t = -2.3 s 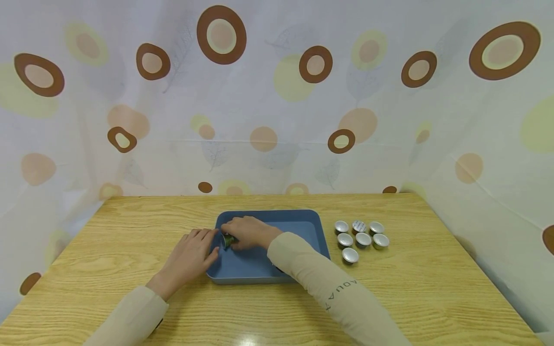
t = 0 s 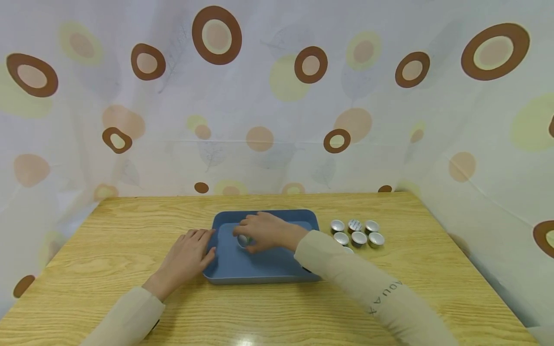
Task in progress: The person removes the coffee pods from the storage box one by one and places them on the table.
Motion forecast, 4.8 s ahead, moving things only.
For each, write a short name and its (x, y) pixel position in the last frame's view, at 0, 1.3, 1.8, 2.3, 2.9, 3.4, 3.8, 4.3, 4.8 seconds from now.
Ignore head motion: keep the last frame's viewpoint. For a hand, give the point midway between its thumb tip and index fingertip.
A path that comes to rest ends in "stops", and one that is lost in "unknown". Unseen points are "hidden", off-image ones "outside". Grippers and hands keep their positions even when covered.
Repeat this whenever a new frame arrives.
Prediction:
green coffee pod with silver lid: (244, 239) (285, 237) (298, 235) (315, 233) (338, 233) (354, 240) (361, 244) (361, 249) hidden
right hand: (249, 241) (289, 238) (302, 236) (318, 233) (340, 233) (356, 239) (363, 243) (363, 248) unknown

